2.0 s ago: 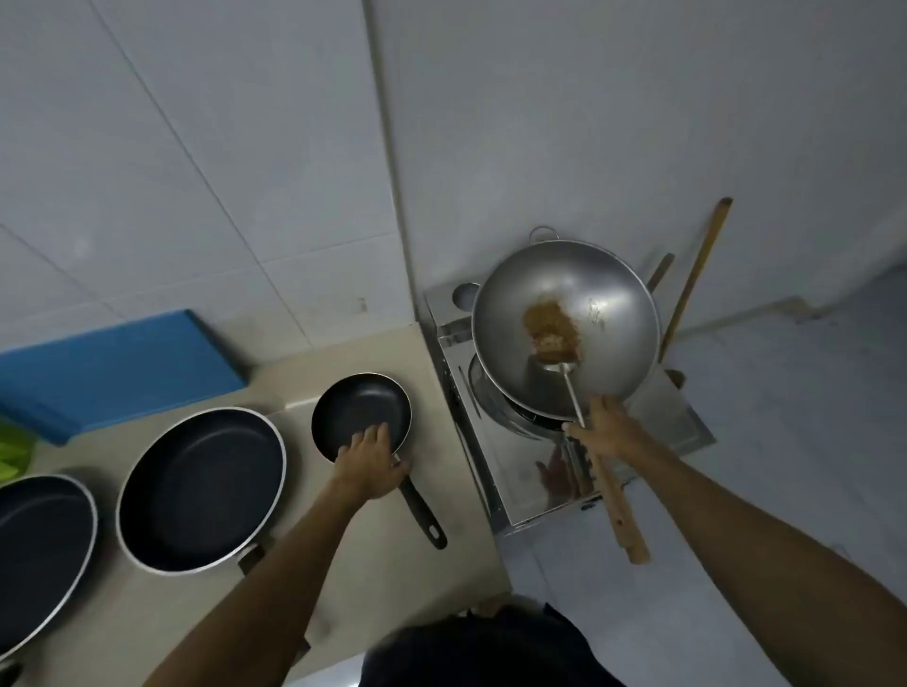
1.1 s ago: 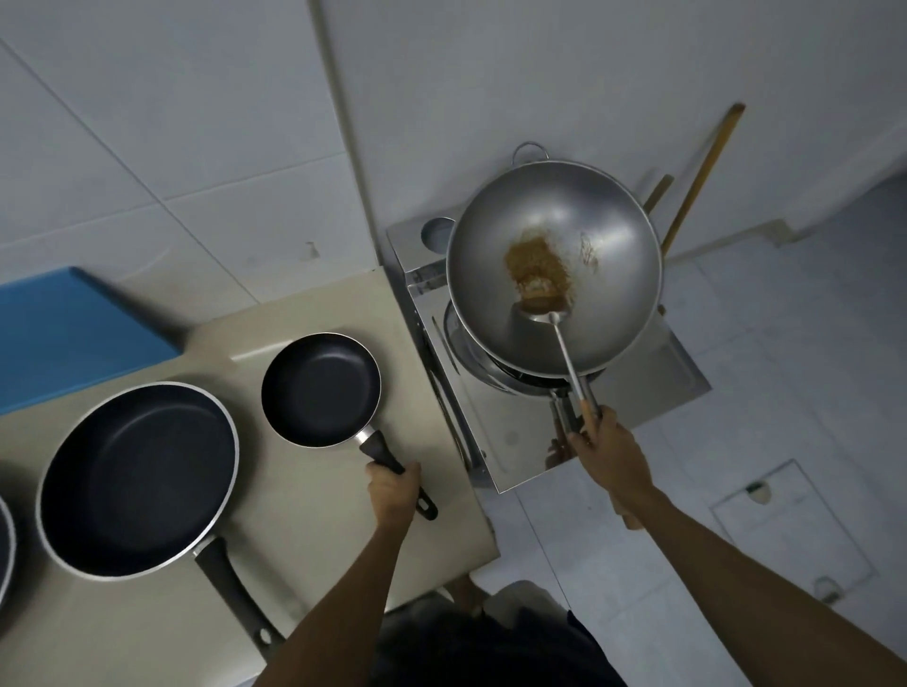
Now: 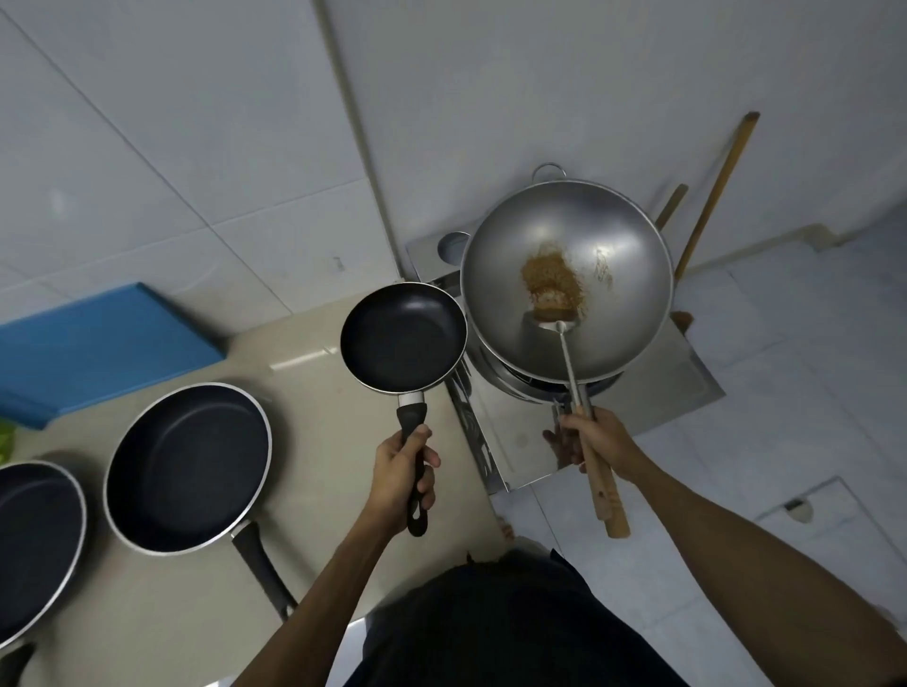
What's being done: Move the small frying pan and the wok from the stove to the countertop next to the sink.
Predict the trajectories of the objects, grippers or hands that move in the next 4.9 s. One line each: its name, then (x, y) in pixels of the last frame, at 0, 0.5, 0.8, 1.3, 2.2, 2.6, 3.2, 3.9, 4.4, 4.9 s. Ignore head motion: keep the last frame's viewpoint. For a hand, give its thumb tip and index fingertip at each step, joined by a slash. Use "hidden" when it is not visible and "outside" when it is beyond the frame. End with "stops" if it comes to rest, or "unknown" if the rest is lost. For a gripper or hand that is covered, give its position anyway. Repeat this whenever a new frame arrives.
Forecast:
small black frying pan: (404, 339) (386, 355) (370, 375) (240, 469) outside outside outside hidden hidden hidden
steel wok with wooden handle: (567, 282) (566, 289) (565, 298) (514, 321) outside outside outside outside outside outside
metal spatula with wooden handle: (574, 385) (577, 393) (581, 399) (534, 447) outside outside outside outside outside outside
left hand: (425, 431)/(431, 444) (404, 427)/(427, 444) (391, 451)/(415, 465) (283, 550)/(314, 560) outside outside outside outside unknown
right hand: (563, 422)/(567, 434) (570, 430)/(570, 439) (580, 428)/(583, 448) (527, 477)/(534, 503) outside outside outside outside outside outside

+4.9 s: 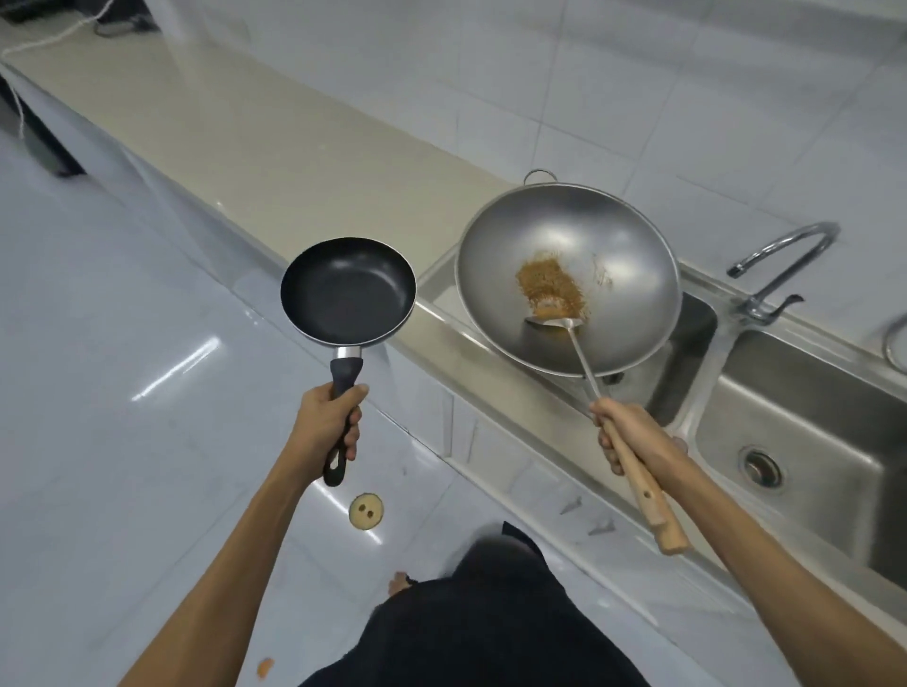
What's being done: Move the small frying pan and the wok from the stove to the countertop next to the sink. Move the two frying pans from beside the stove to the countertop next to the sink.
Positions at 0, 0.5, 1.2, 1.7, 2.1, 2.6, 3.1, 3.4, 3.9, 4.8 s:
small black frying pan: (349, 292) (333, 199) (356, 136) (383, 136) (390, 136) (387, 139) (386, 143) (385, 143) (386, 145) (402, 161)
steel wok with wooden handle: (568, 280) (507, 227) (482, 181) (472, 170) (478, 171) (487, 178) (490, 182) (490, 183) (489, 180) (519, 216)
metal spatula with wooden handle: (594, 385) (504, 307) (464, 246) (448, 235) (449, 237) (458, 244) (459, 250) (458, 252) (454, 249) (471, 270)
left hand: (364, 388)/(353, 409) (342, 295)/(331, 304) (350, 220)/(337, 223) (372, 214)/(361, 215) (379, 213)/(367, 216) (378, 216)/(365, 217) (378, 221)/(373, 228) (378, 219)/(372, 229) (375, 210)/(368, 219) (589, 334)/(605, 309)
right hand: (589, 406)/(594, 424) (510, 342)/(517, 361) (477, 290)/(476, 308) (462, 287)/(455, 299) (454, 286)/(451, 302) (460, 287)/(462, 307) (459, 294)/(462, 312) (457, 296)/(464, 314) (447, 288)/(468, 315) (716, 482)/(753, 513)

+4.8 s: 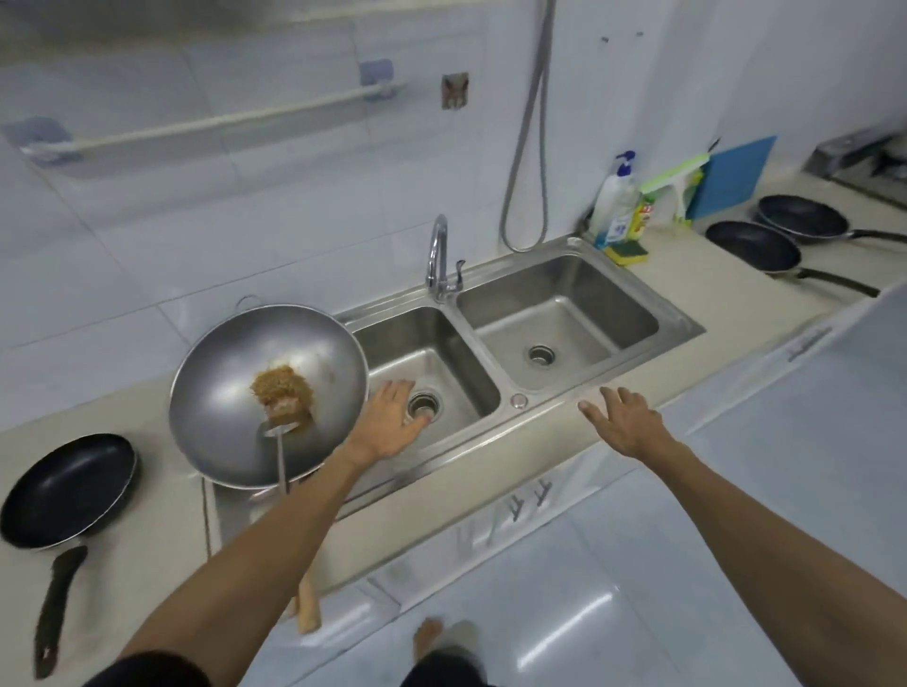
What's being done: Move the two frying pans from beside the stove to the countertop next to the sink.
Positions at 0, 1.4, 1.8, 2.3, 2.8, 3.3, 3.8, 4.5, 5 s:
large black frying pan: (753, 245) (753, 245) (753, 245) (753, 245) (753, 245) (753, 245) (755, 247) (796, 226) (813, 212)
large black frying pan: (802, 217) (802, 217) (802, 217) (802, 217) (802, 217) (802, 217) (803, 214) (829, 202) (839, 168)
left hand: (428, 411)/(410, 383) (891, 302)/(862, 284) outside/(891, 267) (890, 267)/(845, 256) (872, 265)/(827, 266) (854, 274)/(821, 275) (829, 270)/(830, 279) (878, 239)/(878, 252) outside
right hand: (584, 401)/(604, 391) outside outside outside (902, 235)/(893, 227) (894, 237)/(886, 233) (868, 237)/(871, 249) (887, 223)/(902, 231) outside

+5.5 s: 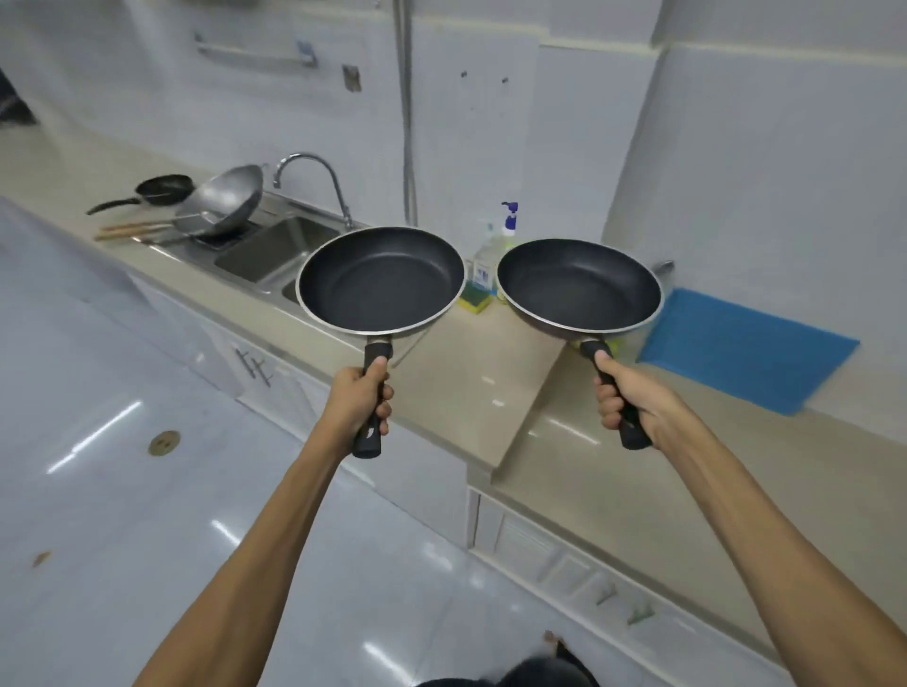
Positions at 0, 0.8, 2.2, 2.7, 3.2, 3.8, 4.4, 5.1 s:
large black frying pan: (381, 280) (189, 263) outside outside outside (7, 143) (52, 150) (68, 151)
large black frying pan: (580, 286) (360, 233) (127, 181) (87, 166) (63, 156) (95, 155) (107, 161) (110, 164)
left hand: (383, 359)/(389, 381) (201, 314)/(213, 330) outside outside outside outside (3, 164)/outside (15, 162)/(8, 165)
right hand: (593, 355)/(601, 383) (371, 267)/(380, 279) (116, 212)/(120, 205) (66, 192)/(69, 187) (15, 181)/(22, 182) (35, 174)/(38, 177) (44, 178)/(45, 181) (51, 179)/(49, 182)

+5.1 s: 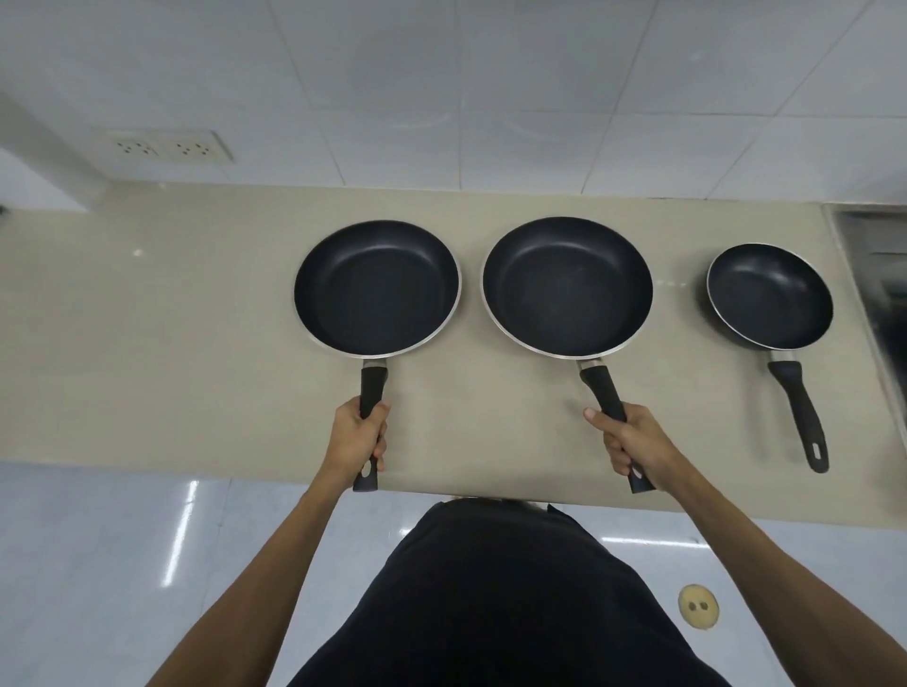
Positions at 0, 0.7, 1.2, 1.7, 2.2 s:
large black frying pan: (377, 288) (400, 283) (416, 278) (415, 283) (415, 287)
large black frying pan: (567, 288) (579, 281) (581, 281) (583, 283) (589, 288)
left hand: (385, 402)/(379, 418) (410, 401)/(405, 411) (423, 393)/(417, 405) (428, 396)/(424, 406) (431, 403)/(426, 410)

